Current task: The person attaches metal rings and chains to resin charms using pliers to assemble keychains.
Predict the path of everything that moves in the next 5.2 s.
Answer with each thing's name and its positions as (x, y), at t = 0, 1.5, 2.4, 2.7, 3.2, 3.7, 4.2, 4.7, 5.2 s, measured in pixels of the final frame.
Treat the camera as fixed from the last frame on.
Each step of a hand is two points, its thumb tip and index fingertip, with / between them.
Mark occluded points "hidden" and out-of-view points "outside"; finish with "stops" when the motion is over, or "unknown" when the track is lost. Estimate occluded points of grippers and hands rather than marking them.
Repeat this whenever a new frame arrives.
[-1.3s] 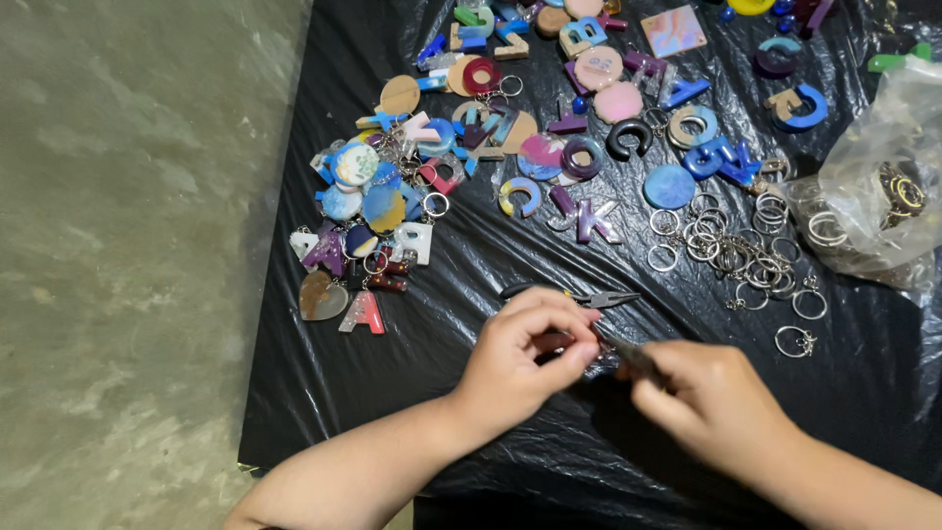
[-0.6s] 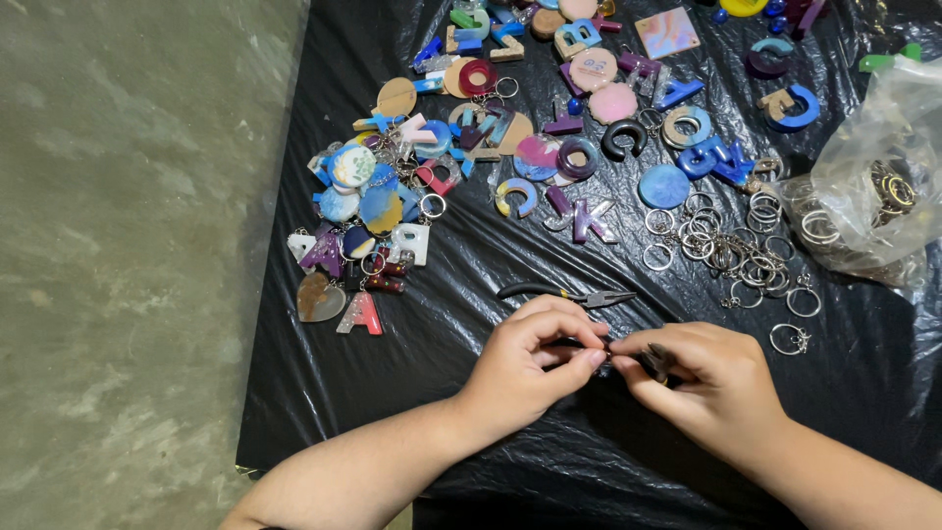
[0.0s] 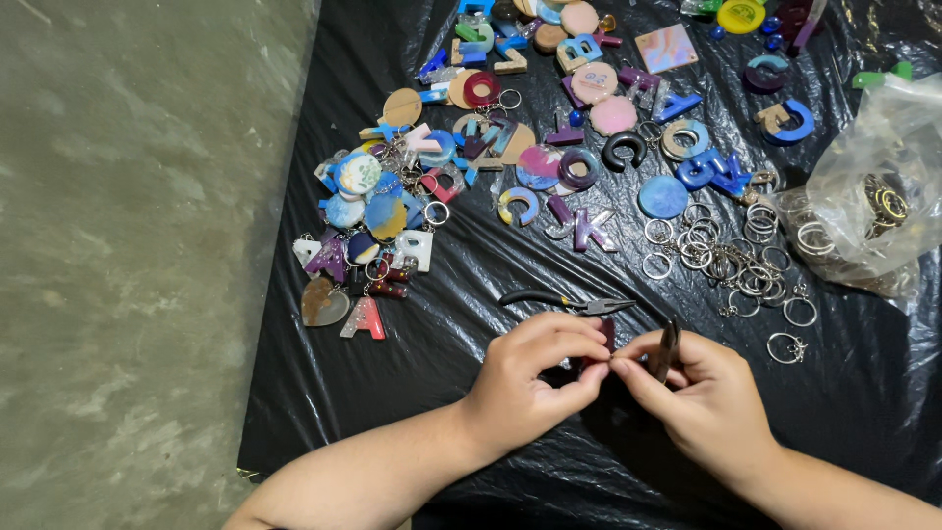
dark needle-nose pliers: (665, 353) (627, 384) (627, 393) (628, 403) (619, 423) (687, 371) (676, 386) (663, 372) (649, 368)
dark red resin letter charm: (602, 339) (590, 327) (594, 343) (595, 348) (583, 357) (597, 371) (586, 374) (576, 377) (609, 366)
left hand: (605, 363)/(604, 353) (585, 348)/(583, 344) (585, 378)/(589, 364) (586, 390)/(590, 373) (564, 361)/(574, 355) (595, 371)/(592, 364) (606, 395)/(614, 378) (606, 373)/(606, 370) (593, 370)/(563, 366)
right hand: (621, 368)/(619, 360) (618, 412)/(598, 418) (615, 416)/(608, 415) (617, 420)/(615, 419) (612, 440)/(595, 422) (637, 383)/(628, 360) (626, 388)/(627, 374) (631, 390)/(626, 393) (640, 385)/(626, 379)

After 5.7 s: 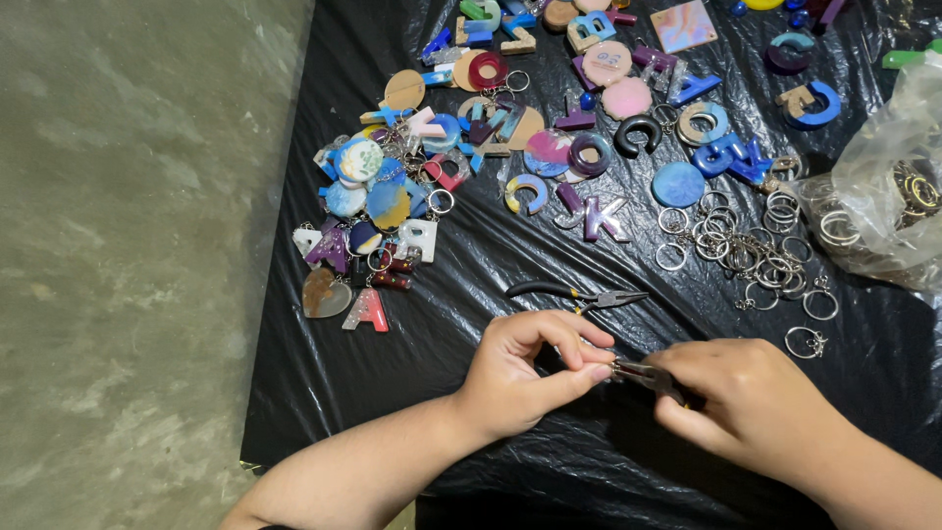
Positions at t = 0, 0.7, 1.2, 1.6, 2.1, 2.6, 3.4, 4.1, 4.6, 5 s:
dark needle-nose pliers: (656, 380) (649, 403) (651, 400) (659, 357) (673, 320) (662, 330) outside (832, 219) (824, 215) (827, 278)
dark red resin letter charm: hidden hidden hidden (584, 349) (474, 252) (424, 229) (350, 195) stops
left hand: (605, 369)/(576, 375) (607, 399)/(576, 388) (605, 396)/(575, 388) (581, 327)/(555, 323) (510, 243)/(498, 227) (382, 163)/(391, 164) (588, 229)/(578, 219) (649, 239)/(654, 197) (707, 276)/(750, 207) (692, 293)/(706, 275)
right hand: (655, 400)/(637, 379) (644, 419)/(643, 411) (647, 420)/(630, 404) (640, 377)/(627, 368) (651, 344)/(672, 343) (657, 359)/(647, 328) (918, 211)/(932, 212) (805, 237)/(790, 235) (793, 236)/(773, 224) (819, 310)/(862, 319)

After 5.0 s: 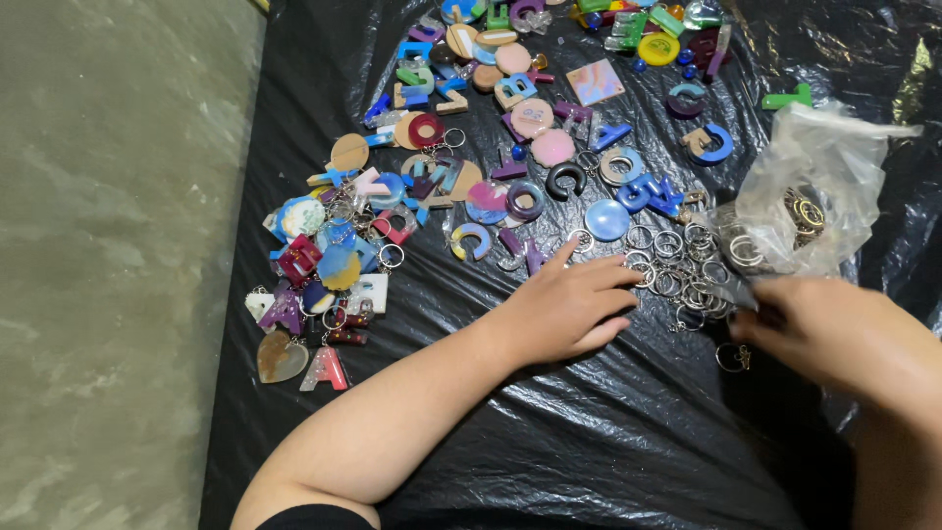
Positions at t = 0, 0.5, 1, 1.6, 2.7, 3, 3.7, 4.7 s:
dark needle-nose pliers: (739, 297) (736, 323) (724, 307) (704, 288) (706, 290) (707, 295) (708, 286) (693, 292)
small metal chain with jump ring: hidden (684, 318) (673, 302) (651, 317) (652, 314) (651, 312) stops
left hand: (623, 324)/(634, 306) (617, 298)/(625, 283) (652, 352)/(658, 302) (640, 321)/(643, 312) (641, 322)/(644, 316) (642, 318)/(644, 307) (631, 297)/(643, 292) (638, 323)/(658, 311)
right hand: (736, 328)/(773, 332) (746, 347)/(771, 350) (697, 333)/(717, 339) (666, 319)/(666, 325) (667, 313)/(651, 307) (666, 316)/(650, 306) (675, 301)/(672, 307) (659, 320)/(646, 318)

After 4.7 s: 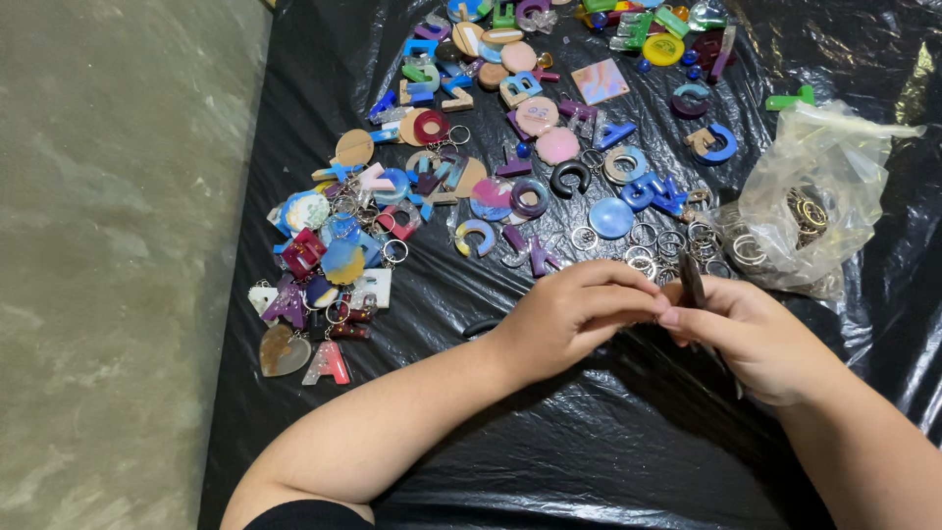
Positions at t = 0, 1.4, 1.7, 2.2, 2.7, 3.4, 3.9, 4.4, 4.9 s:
dark needle-nose pliers: (696, 290) (668, 312) (662, 302) (659, 296) (651, 300) (665, 281) (670, 276) (680, 268) (677, 282)
square pastel resin charm: (599, 81) (599, 81) (599, 81) (599, 81) (599, 81) (599, 81) (614, 77) (623, 77) (587, 267)
small metal chain with jump ring: (661, 305) (626, 288) (613, 265) (622, 271) (617, 271) (641, 255) (643, 250) (656, 237) (651, 263)
left hand: (642, 319)/(663, 306) (619, 281)/(616, 287) (607, 263)/(606, 268) (613, 270)/(616, 276) (610, 271)/(613, 278) (589, 219)/(591, 224) (619, 98)/(606, 39) (619, 94)/(610, 79) (607, 254)/(604, 251)
right hand: (662, 318)/(649, 316) (645, 321)/(657, 326) (659, 350)/(639, 326) (668, 327)/(664, 310) (663, 336)/(674, 338) (675, 320)/(677, 318) (680, 311)/(679, 309) (687, 303)/(678, 299) (686, 314)/(702, 317)

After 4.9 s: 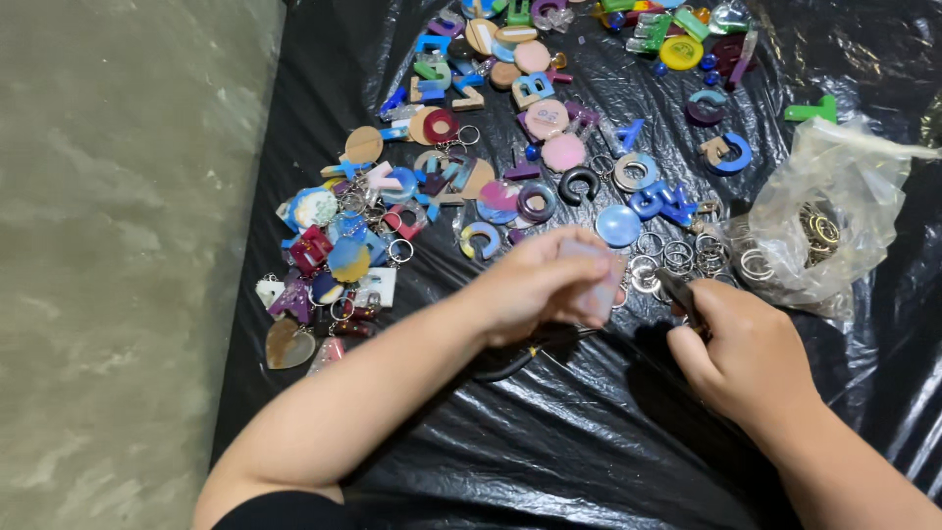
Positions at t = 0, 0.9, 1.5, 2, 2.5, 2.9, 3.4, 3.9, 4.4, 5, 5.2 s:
dark needle-nose pliers: (681, 296) (656, 326) (633, 326) (616, 329) (617, 333) (640, 331) (643, 342) (648, 357) (651, 393) (652, 396) (652, 362)
square pastel resin charm: (590, 280) (560, 318) (548, 311) (549, 308) (556, 306) (558, 305) (563, 297) (578, 308) (579, 332) (574, 337) (574, 315)
small metal chain with jump ring: (656, 275) (614, 315) (589, 317) (578, 320) (581, 322) (595, 312) (601, 306) (608, 335) (610, 374) (611, 383) (611, 337)
left hand: (611, 267)/(609, 262) (595, 311)/(607, 264) (574, 312)/(581, 257) (566, 309)/(572, 281) (572, 316)/(583, 290) (589, 302)/(593, 284) (590, 296)/(595, 279) (589, 318)/(601, 256) (585, 342)/(615, 299) (583, 356)/(598, 340) (588, 321)/(605, 280)
right hand: (688, 329)/(704, 333) (675, 324)/(676, 320) (663, 328)/(669, 342) (663, 331)/(664, 359) (656, 341)/(662, 363) (651, 346)/(664, 334) (655, 379)/(631, 384) (672, 411)/(648, 418) (682, 455)/(659, 456) (688, 454)/(660, 457) (662, 397)/(646, 412)

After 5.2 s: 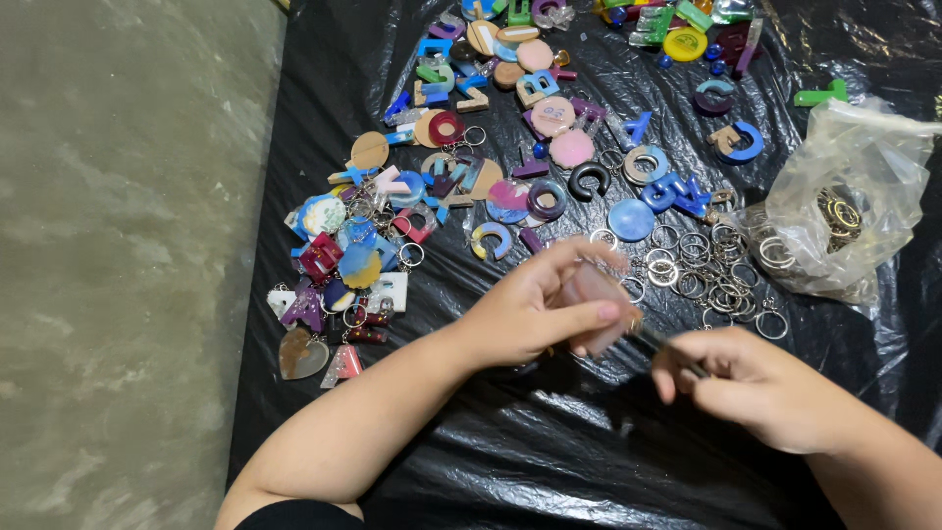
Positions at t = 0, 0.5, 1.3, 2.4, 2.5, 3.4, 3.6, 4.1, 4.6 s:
dark needle-nose pliers: (677, 355) (675, 320) (670, 327) (663, 358) (663, 358) (666, 345) (668, 348) (676, 335) (677, 328)
square pastel resin charm: (599, 308) (588, 302) (588, 320) (591, 371) (591, 370) (584, 345) (584, 347) (579, 330) (582, 323)
small metal chain with jump ring: (633, 331) (629, 296) (622, 308) (622, 354) (622, 354) (621, 326) (622, 332) (625, 316) (631, 317)
left hand: (612, 314)/(627, 272) (611, 293)/(597, 266) (613, 308)/(623, 299) (619, 342)/(603, 351) (621, 341)/(607, 351) (616, 320)/(607, 327) (616, 326)/(612, 330) (592, 313)/(612, 303) (609, 319)/(603, 272)
right hand: (690, 390)/(674, 407) (689, 346)/(687, 344) (681, 350)/(674, 329) (667, 374)/(649, 364) (667, 372)/(647, 360) (671, 376)/(636, 345) (675, 376)/(639, 350) (691, 356)/(659, 329) (689, 331)/(682, 304)

